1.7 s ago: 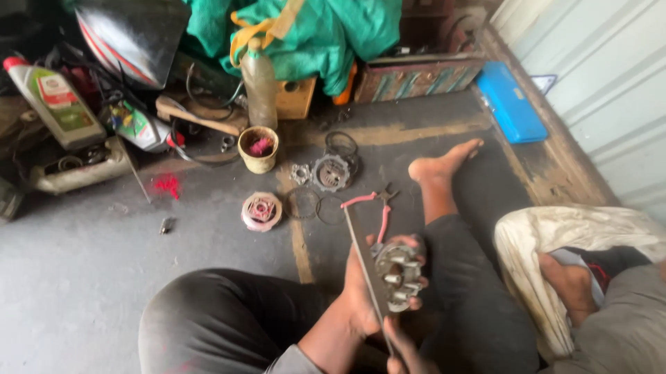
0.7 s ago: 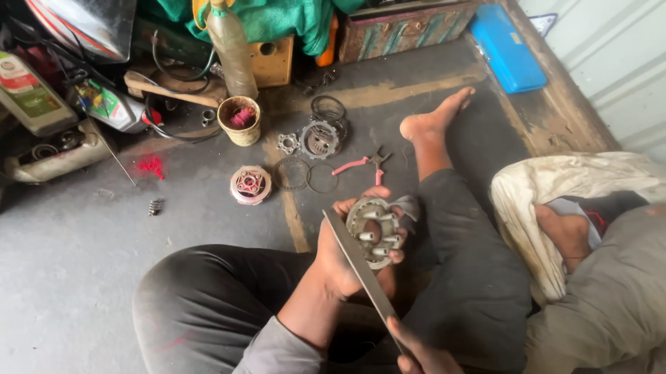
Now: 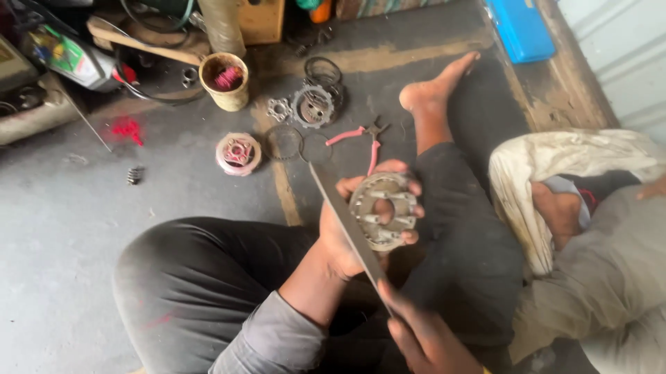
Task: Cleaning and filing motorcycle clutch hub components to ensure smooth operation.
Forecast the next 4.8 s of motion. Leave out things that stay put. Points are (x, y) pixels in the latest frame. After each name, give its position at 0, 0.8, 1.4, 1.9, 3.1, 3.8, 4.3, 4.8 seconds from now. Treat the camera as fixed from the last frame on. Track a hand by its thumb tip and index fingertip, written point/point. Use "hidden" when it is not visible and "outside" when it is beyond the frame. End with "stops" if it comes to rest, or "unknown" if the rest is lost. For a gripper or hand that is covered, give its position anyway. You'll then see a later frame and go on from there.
round silver clutch hub with posts: (383, 212) (359, 219) (353, 209) (376, 234) (382, 227) (361, 226) (389, 234) (376, 228)
long flat metal file: (353, 238) (338, 258) (345, 255) (340, 242) (344, 226) (352, 266) (350, 221) (354, 247)
left hand: (371, 182)/(403, 170) (317, 168)/(366, 183) (319, 161)/(368, 161) (345, 181)/(382, 202) (336, 173)/(394, 198) (340, 179)/(369, 198) (378, 195)/(397, 212) (365, 187)/(386, 205)
right hand: (394, 327)/(384, 291) (384, 332)/(372, 298) (393, 328)/(382, 288) (382, 327)/(374, 291) (383, 309)/(374, 271) (387, 341)/(377, 301) (391, 318)/(385, 279) (397, 335)/(387, 295)

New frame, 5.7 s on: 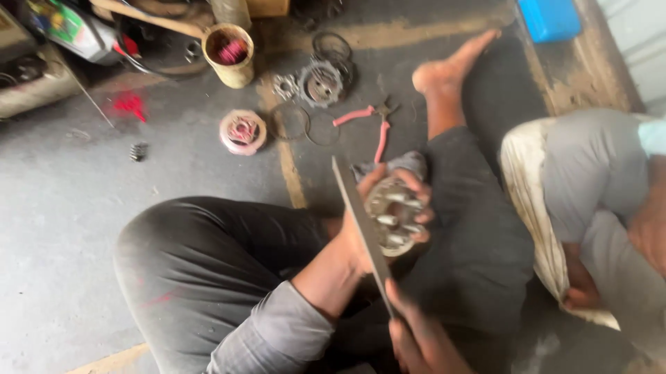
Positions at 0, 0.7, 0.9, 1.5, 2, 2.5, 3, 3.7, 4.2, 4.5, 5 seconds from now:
round silver clutch hub with posts: (393, 216) (373, 204) (381, 204) (355, 201) (367, 203) (382, 214) (365, 200) (380, 204) (373, 204) (371, 210) (378, 203)
long flat metal file: (364, 231) (359, 259) (346, 205) (351, 264) (342, 229) (343, 209) (343, 227) (346, 194) (340, 236) (339, 238) (342, 251)
left hand: (377, 161)/(404, 182) (363, 156)/(390, 170) (374, 156)/(405, 177) (345, 153)/(376, 171) (347, 156)/(383, 175) (359, 155)/(399, 179) (350, 151)/(394, 174) (352, 146)/(403, 173) (341, 139)/(398, 169) (340, 142)/(397, 180) (341, 138)/(398, 171)
right hand: (399, 323)/(393, 289) (387, 340)/(383, 304) (380, 324)/(378, 285) (385, 338)/(378, 305) (379, 323)/(373, 287) (376, 312)/(371, 272) (382, 320)/(376, 281) (380, 299)/(373, 257) (382, 315)/(377, 279) (375, 311)/(367, 272) (382, 321)/(379, 281)

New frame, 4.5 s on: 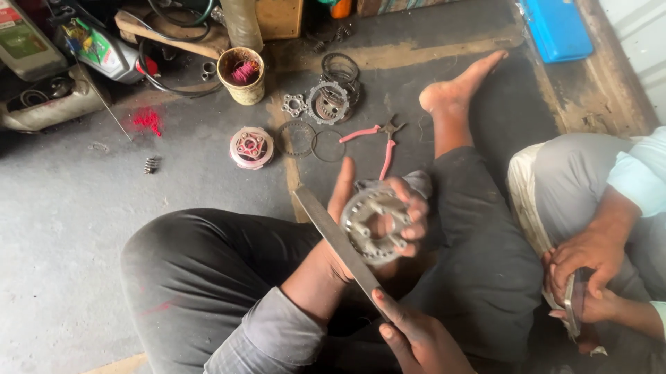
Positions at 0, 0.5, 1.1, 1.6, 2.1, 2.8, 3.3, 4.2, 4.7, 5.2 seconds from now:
round silver clutch hub with posts: (376, 225) (383, 219) (372, 209) (375, 213) (382, 213) (352, 202) (392, 225) (375, 209) (383, 224) (390, 218)
long flat metal file: (347, 252) (350, 266) (349, 250) (344, 243) (350, 239) (347, 265) (349, 222) (353, 247) (369, 270) (358, 229)
left hand: (346, 160)/(399, 197) (348, 156)/(402, 187) (350, 163)/(397, 148) (356, 162)/(409, 171) (333, 161)/(392, 166) (300, 156)/(372, 153) (337, 168)/(412, 175) (335, 162)/(406, 166) (341, 170)/(414, 175) (339, 170)/(409, 169)
right hand: (383, 327)/(375, 287) (391, 337)/(387, 296) (386, 326)/(385, 285) (375, 323)/(372, 282) (378, 301)/(389, 309) (387, 337)/(380, 308) (383, 319)/(381, 277) (386, 331)/(383, 289) (398, 344)/(396, 306) (393, 326)/(390, 284)

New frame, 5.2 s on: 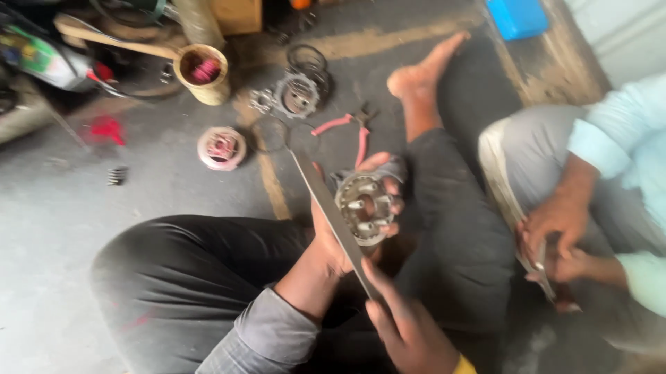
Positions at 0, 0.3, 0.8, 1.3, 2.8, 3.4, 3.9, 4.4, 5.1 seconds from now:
round silver clutch hub with posts: (364, 209) (333, 206) (362, 212) (354, 206) (358, 207) (350, 211) (364, 217) (373, 225) (368, 223)
long flat metal file: (335, 223) (337, 268) (328, 214) (334, 239) (316, 209) (345, 269) (345, 259) (320, 210) (336, 235)
left hand: (309, 164)/(378, 158) (274, 163)/(344, 147) (302, 166)/(376, 160) (301, 162)/(379, 154) (303, 162)/(380, 153) (304, 165)/(375, 158) (309, 166)/(378, 159) (321, 173)/(389, 165) (295, 184)/(369, 169)
right hand: (377, 317)/(371, 274) (378, 341)/(371, 308) (370, 312)/(367, 271) (380, 327)/(373, 285) (367, 302)/(361, 259) (386, 338)/(377, 296) (383, 334)/(379, 295) (370, 303)/(364, 261) (383, 324)/(377, 285)

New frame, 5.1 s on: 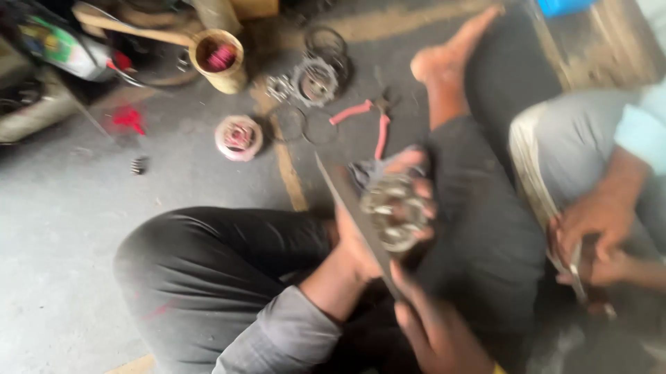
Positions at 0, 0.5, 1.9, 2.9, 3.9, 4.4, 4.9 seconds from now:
round silver clutch hub with posts: (394, 212) (402, 213) (394, 213) (389, 199) (418, 216) (389, 203) (368, 199)
long flat metal file: (360, 223) (356, 210) (383, 264) (360, 222) (365, 184) (372, 245) (341, 273)
left hand: (321, 170)/(398, 156) (347, 158)/(435, 169) (333, 159)/(412, 153) (342, 155)/(423, 145) (373, 171)/(438, 163) (349, 160)/(419, 148) (307, 158)/(379, 134)
right hand: (406, 315)/(401, 276) (402, 304)/(394, 259) (419, 336)/(414, 299) (408, 305)/(404, 281) (404, 290)/(403, 247) (417, 329)/(410, 289) (393, 362)/(383, 308)

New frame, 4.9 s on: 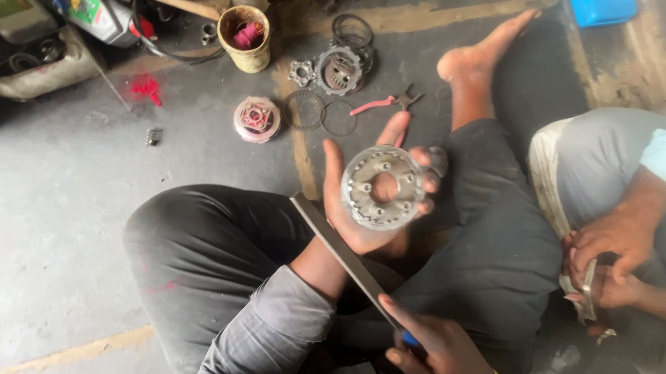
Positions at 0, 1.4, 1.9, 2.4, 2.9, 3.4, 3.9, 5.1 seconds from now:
round silver clutch hub with posts: (382, 187) (393, 188) (397, 185) (399, 187) (399, 190) (400, 190) (402, 188) (390, 176)
long flat metal file: (346, 260) (355, 254) (355, 254) (355, 254) (355, 254) (355, 254) (355, 254) (471, 210)
left hand: (322, 139)/(401, 120) (366, 142)/(413, 123) (373, 141)/(408, 149) (377, 143)/(419, 144) (378, 145)/(429, 140) (377, 147)/(425, 145) (376, 147)/(424, 137) (366, 141)/(400, 122)
right hand: (390, 351)/(385, 298) (422, 238)/(427, 210) (421, 242)/(432, 217) (417, 242)/(421, 219) (390, 261)/(387, 225) (391, 261)/(391, 224) (407, 237)/(456, 192) (431, 292)/(411, 275)

